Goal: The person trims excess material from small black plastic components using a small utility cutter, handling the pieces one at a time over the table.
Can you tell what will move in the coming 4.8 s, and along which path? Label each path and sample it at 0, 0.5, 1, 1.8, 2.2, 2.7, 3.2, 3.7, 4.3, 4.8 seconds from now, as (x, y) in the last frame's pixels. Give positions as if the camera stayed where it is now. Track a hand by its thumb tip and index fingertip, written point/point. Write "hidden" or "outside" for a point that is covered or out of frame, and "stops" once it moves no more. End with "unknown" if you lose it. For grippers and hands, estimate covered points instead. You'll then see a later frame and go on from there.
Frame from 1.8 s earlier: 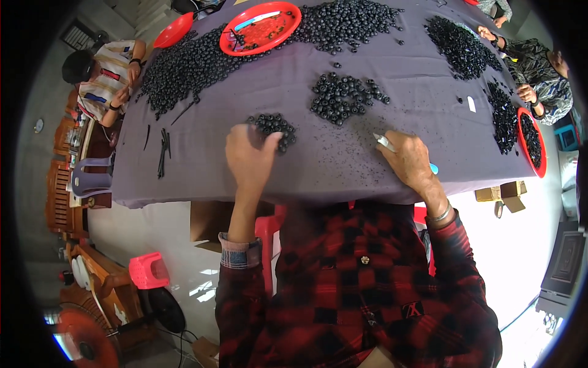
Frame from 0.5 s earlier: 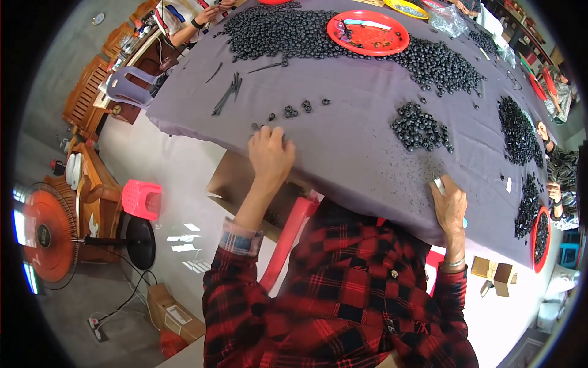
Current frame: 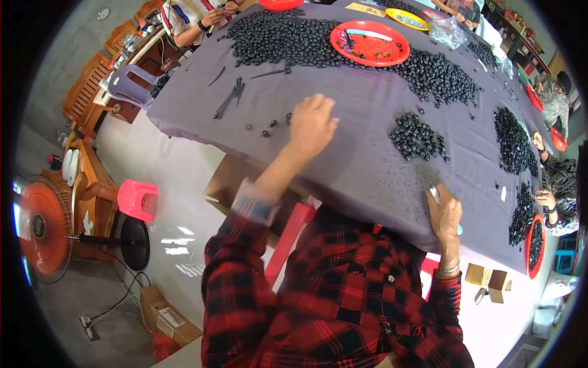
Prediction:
small utility cutter with blue handle: (439, 201) (438, 200) (440, 199) (438, 167) (410, 189) (409, 195) (412, 195) (409, 198) (427, 190) (416, 199)
bunch of small black plastic pieces: (288, 120) (260, 123) hidden hidden hidden hidden hidden hidden hidden hidden
left hand: (333, 120)/(328, 110) (285, 112)/(281, 107) (244, 150)/(238, 149) (361, 150)/(347, 156) (389, 177)/(397, 175) (387, 183)/(396, 173) (387, 181)/(395, 171) (382, 192)/(392, 178) (394, 182)/(393, 171) (393, 178)/(393, 166)
right hand: (430, 193)/(438, 195) (429, 193)/(438, 194) (429, 192)/(437, 193) (426, 167)/(431, 161) (403, 190)/(401, 186) (400, 195)/(396, 182) (395, 195)/(396, 186) (392, 200)/(395, 194) (413, 180)/(408, 180) (399, 196)/(402, 193)

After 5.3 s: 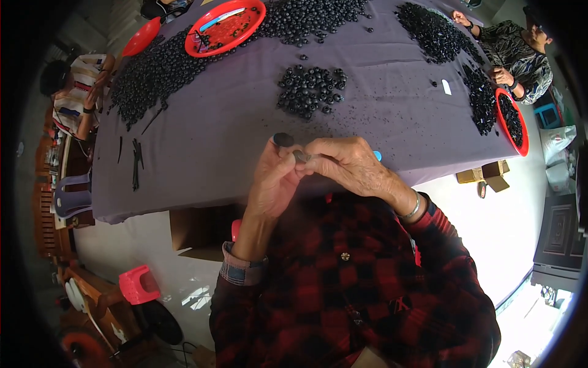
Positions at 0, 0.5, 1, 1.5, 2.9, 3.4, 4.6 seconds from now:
small utility cutter with blue handle: (329, 158) (338, 155) (354, 110) (341, 121) (340, 157) (329, 160) (334, 165)
small round black plastic piece: (300, 156) (308, 159) (239, 152) (218, 154) (225, 146) stops
small round black plastic piece: hidden hidden hidden (319, 122) (308, 162) (296, 154) (310, 172)
left hand: (295, 155)/(289, 139) (302, 158)/(300, 145) (255, 145)/(244, 140) (234, 140)/(226, 141) (305, 161)/(307, 152) (288, 151)/(288, 144) (307, 169)/(310, 159)
right hand: (309, 163)/(309, 159) (314, 163)/(311, 152) (341, 117)/(345, 112) (326, 126)/(327, 121) (312, 174)/(308, 162) (307, 169)/(312, 160) (309, 170)/(312, 173)

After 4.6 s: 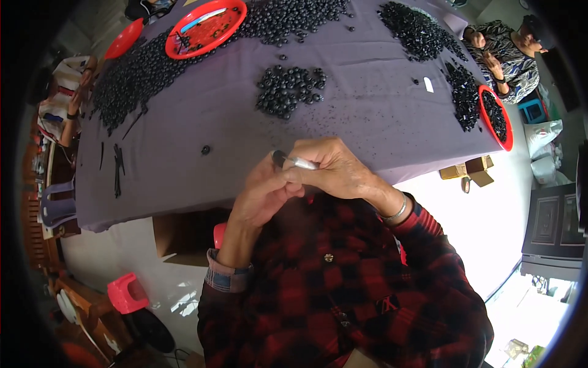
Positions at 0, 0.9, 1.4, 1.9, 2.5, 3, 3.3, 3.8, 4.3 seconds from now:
small utility cutter with blue handle: (314, 167) (324, 129) (325, 156) (321, 166) (312, 162) (311, 166) (318, 135) (319, 163) (332, 100)
small round black plastic piece: (290, 174) (239, 153) (214, 144) stops
small round black plastic piece: hidden (293, 133) (290, 162) (292, 173) (279, 163) (280, 167) (305, 182) (291, 178) hidden
left hand: (288, 171)/(291, 160) (237, 143)/(221, 137) (283, 160)/(280, 152) (288, 171)/(289, 162) (273, 162)/(273, 154) (272, 162)/(272, 156) (294, 173)/(290, 165) (287, 173)/(288, 163) (229, 151)/(220, 153)
right hand: (289, 172)/(292, 175) (301, 138)/(302, 128) (296, 171)/(293, 159) (291, 180)/(294, 169) (297, 168)/(296, 161) (290, 180)/(296, 170) (303, 141)/(306, 142) (293, 169)/(296, 172) (325, 99)/(327, 96)

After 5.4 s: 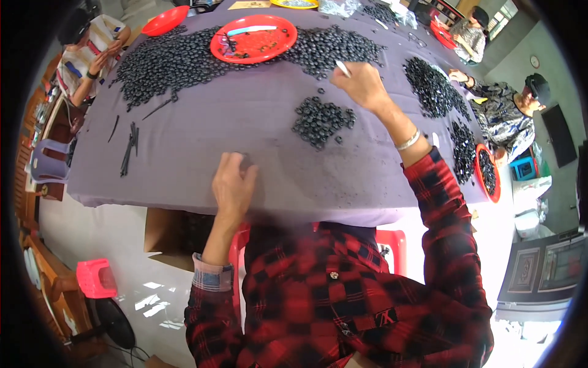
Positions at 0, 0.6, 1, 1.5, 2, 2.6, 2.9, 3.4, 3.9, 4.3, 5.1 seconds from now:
small utility cutter with blue handle: (349, 75) (343, 137) (348, 178) (343, 192) (351, 185) (342, 194) (341, 194) (340, 191) (339, 200) (334, 153) (351, 182)
small round black plastic piece: hidden hidden (334, 174) (328, 189) (325, 187) (321, 185) (321, 184) (319, 183) hidden hidden (250, 165)
left hand: (251, 166)/(240, 161) (258, 154)/(249, 154) (310, 176)/(312, 165) (314, 183)/(315, 172) (317, 186)/(319, 173) (309, 181)/(313, 170) (307, 179)/(312, 170) (307, 180)/(311, 172) (317, 189)/(321, 179) (296, 185)/(292, 173) (313, 175)/(308, 162)
right hand: (333, 76)/(339, 74) (333, 141)/(340, 133) (323, 187)/(327, 174) (320, 199)/(323, 188) (328, 189)/(327, 187) (326, 202)/(327, 183) (324, 202)/(326, 184) (323, 196)/(324, 186) (321, 205)/(322, 194) (321, 160)/(326, 159) (325, 187)/(323, 177)

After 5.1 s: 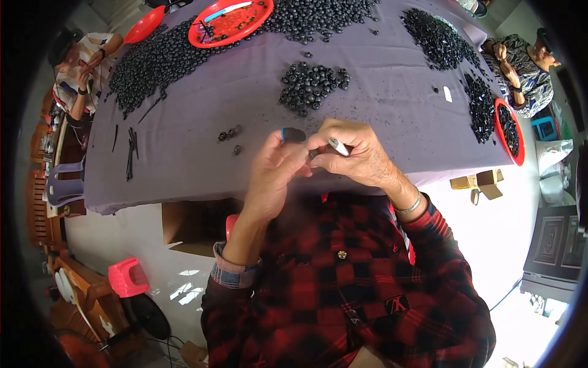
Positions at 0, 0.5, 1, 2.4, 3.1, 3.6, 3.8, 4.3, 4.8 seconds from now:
small utility cutter with blue handle: (345, 151) (340, 163) (344, 149) (332, 166) (341, 177) (337, 157) (327, 167) (327, 168) (345, 146)
small round black plastic piece: (313, 155) (312, 163) (312, 163) hidden hidden (294, 156) (296, 160) (296, 165) (300, 169)
left hand: (301, 148)/(297, 134) (304, 157)/(301, 144) (307, 160)/(309, 145) (305, 160)/(303, 151) (318, 180)/(321, 168) (286, 153)/(288, 144) (287, 155)/(288, 147) (291, 161)/(290, 149) (298, 168)/(292, 153)
right hand: (317, 160)/(313, 150) (311, 174)/(309, 161) (317, 157)/(311, 155) (308, 172)/(313, 162) (318, 195)/(327, 182) (315, 166)/(317, 154) (308, 178)/(312, 166) (306, 177)/(312, 171) (327, 151)/(331, 142)

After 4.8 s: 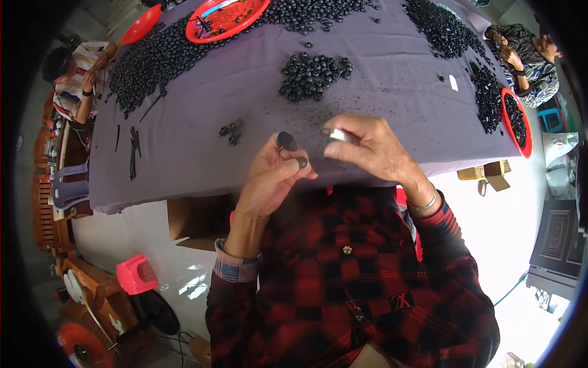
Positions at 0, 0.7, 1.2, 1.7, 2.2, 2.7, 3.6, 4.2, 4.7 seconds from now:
small utility cutter with blue handle: (348, 137) (331, 160) (327, 160) (358, 115) (332, 97) (336, 150) (350, 161) (355, 153) (341, 165)
small round black plastic piece: (301, 162) (302, 162) (295, 157) (304, 162) (271, 143) (247, 130) stops
small round black plastic piece: hidden hidden hidden hidden hidden (314, 155) (325, 166) (315, 162) (310, 159)
left hand: (300, 161)/(293, 146) (301, 159)/(306, 145) (288, 154)/(282, 141) (302, 163)/(292, 146) (266, 144)/(262, 135) (305, 148)/(297, 138) (318, 164)/(318, 149) (310, 161)/(313, 144) (301, 155)/(302, 139)
right hand: (329, 143)/(333, 133) (303, 166)/(304, 158) (304, 169)/(310, 162) (341, 113)/(346, 117) (316, 103)/(329, 95) (324, 151)/(317, 142) (326, 172)/(330, 163) (326, 165)/(326, 157) (321, 174)/(320, 157)

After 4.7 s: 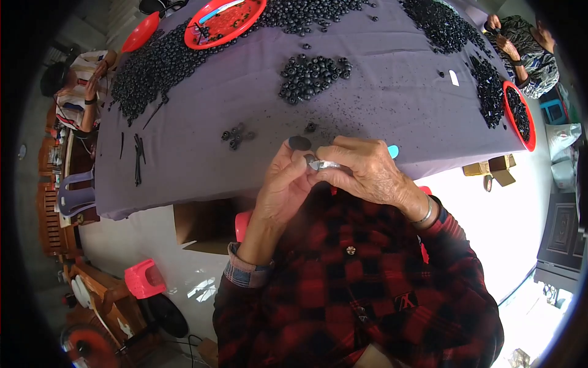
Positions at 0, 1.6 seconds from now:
small round black plastic piece: (311, 160) (247, 137)
small round black plastic piece: (311, 128) (323, 165)
left hand: (302, 156)/(303, 140) (317, 168)/(317, 153)

